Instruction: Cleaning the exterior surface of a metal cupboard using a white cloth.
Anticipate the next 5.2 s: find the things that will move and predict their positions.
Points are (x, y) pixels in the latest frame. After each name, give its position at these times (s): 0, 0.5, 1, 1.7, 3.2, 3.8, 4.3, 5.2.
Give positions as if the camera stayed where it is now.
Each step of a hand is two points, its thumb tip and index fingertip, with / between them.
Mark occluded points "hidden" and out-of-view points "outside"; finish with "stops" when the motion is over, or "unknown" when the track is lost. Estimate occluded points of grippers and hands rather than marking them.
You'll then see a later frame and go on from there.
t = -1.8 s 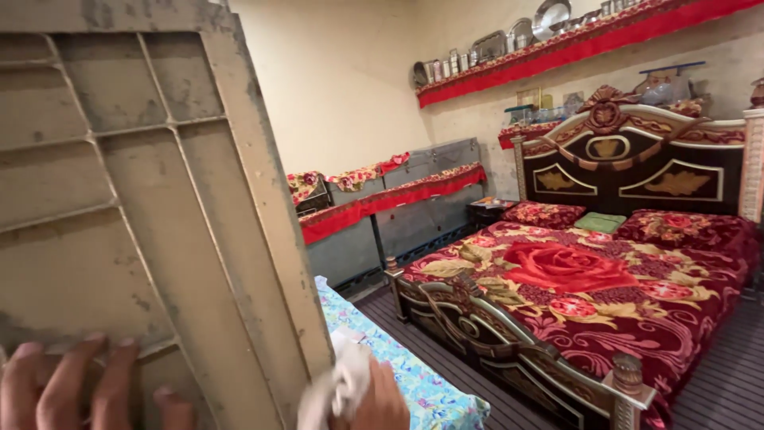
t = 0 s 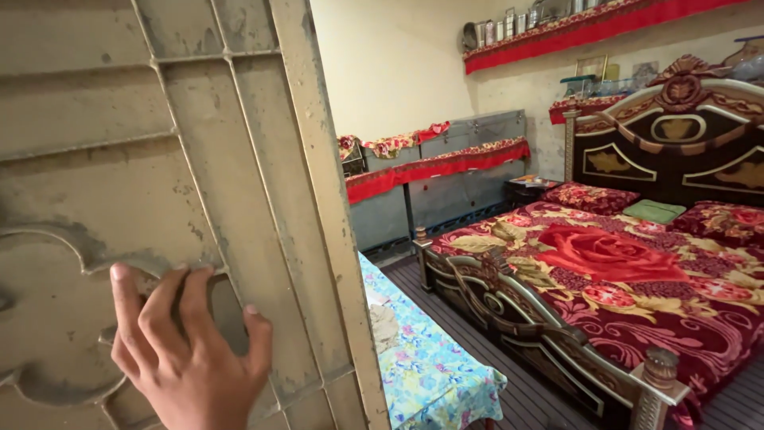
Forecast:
white cloth: hidden (371, 297) outside (257, 9) (257, 41) (294, 148) (341, 276) (362, 358)
left hand: (240, 307)/(200, 271) (249, 307)/(211, 271) (257, 304)/(220, 270) (196, 2)/outside outside (284, 206)/(232, 125) (335, 338)/(296, 281) (353, 425)/(319, 365)

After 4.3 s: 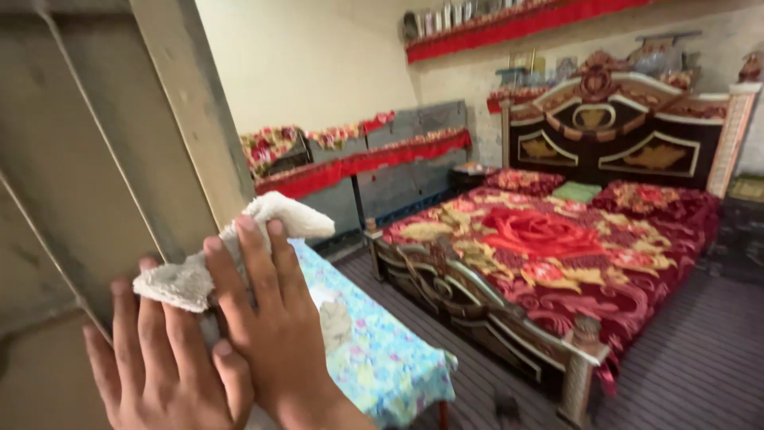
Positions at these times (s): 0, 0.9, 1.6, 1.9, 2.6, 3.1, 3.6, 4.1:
white cloth: (227, 263) (258, 354) outside outside outside outside outside outside
left hand: (216, 334)/(168, 272) outside/(208, 367) outside outside outside outside outside outside
right hand: (215, 296)/(220, 242) (260, 363)/(270, 329) outside outside outside outside outside outside

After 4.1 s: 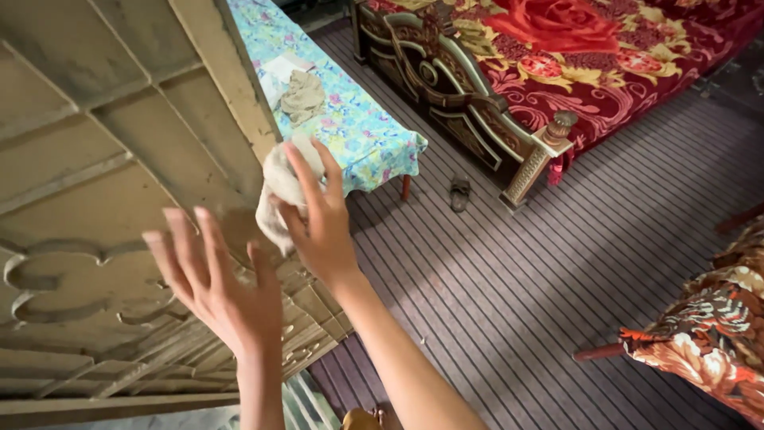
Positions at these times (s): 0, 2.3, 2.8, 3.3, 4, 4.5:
white cloth: (284, 191) (233, 101) outside hidden hidden hidden
right hand: (280, 196)/(297, 150) (246, 86)/(243, 58) outside unknown

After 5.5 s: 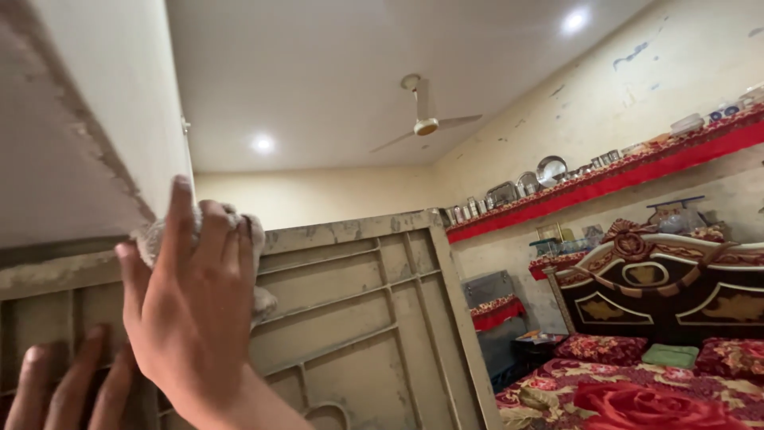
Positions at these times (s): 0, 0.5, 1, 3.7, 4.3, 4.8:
white cloth: (209, 245) (137, 260) (91, 269) (163, 295) (220, 272) (256, 266)
right hand: (125, 245)/(189, 186) (48, 296)/(123, 202) outside (145, 248)/(127, 246) (242, 188)/(265, 210) (255, 205)/(278, 201)

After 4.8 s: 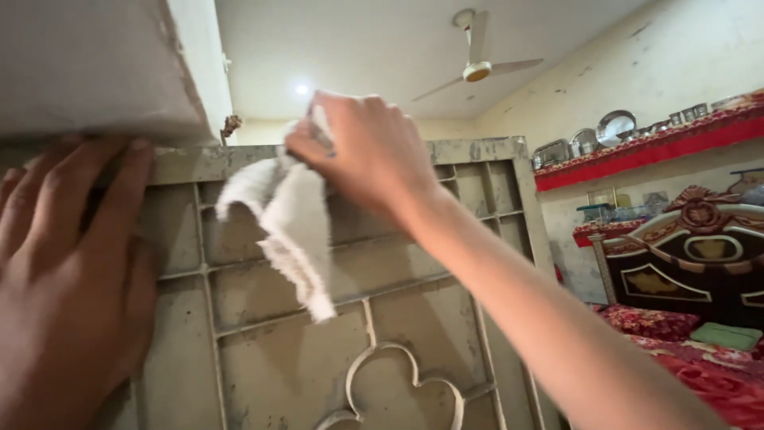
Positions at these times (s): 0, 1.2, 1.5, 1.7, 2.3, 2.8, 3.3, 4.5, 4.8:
white cloth: (292, 209) (483, 191) (519, 188) (534, 135) (282, 247) (489, 187) (289, 246) (346, 229) (482, 184)
left hand: (137, 236)/(141, 150) (135, 247)/(138, 162) (143, 256)/(142, 179) (142, 250)/(141, 168) (128, 258)/(127, 166) (133, 263)/(134, 178) (178, 254)/(161, 164) unknown
right hand: (291, 136)/(316, 136) (469, 127)/(473, 130) (495, 129)/(497, 133) (521, 56)/(521, 80) (247, 128)/(263, 109) (454, 126)/(455, 133) (275, 126)/(280, 133) (322, 141)/(341, 146) (447, 126)/(451, 130)

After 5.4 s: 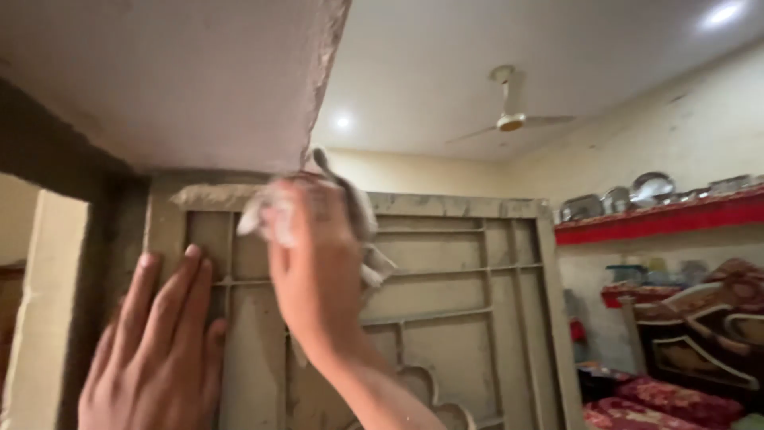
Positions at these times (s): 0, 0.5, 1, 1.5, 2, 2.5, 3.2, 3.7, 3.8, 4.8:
white cloth: (328, 221) (219, 205) (365, 238) (389, 243) (346, 261) (456, 244) (516, 242) (538, 266) (526, 285) (525, 295)
left hand: (213, 320)/(197, 256) (147, 376)/(165, 292) (166, 344)/(168, 277) (296, 210)/(263, 161) (259, 205)/(238, 173) (276, 232)/(266, 212) (455, 206)/(424, 204) (461, 183)/(420, 206) (462, 187)/(423, 207) (488, 310)/(480, 268)
right hand: (277, 207)/(281, 186) (160, 243)/(118, 235) (340, 206)/(329, 192) (379, 156)/(382, 160) (336, 166)/(355, 162) (454, 162)/(466, 165) (539, 173)/(544, 160) (544, 216)/(569, 198) (540, 237)/(570, 218) (522, 260)/(562, 233)

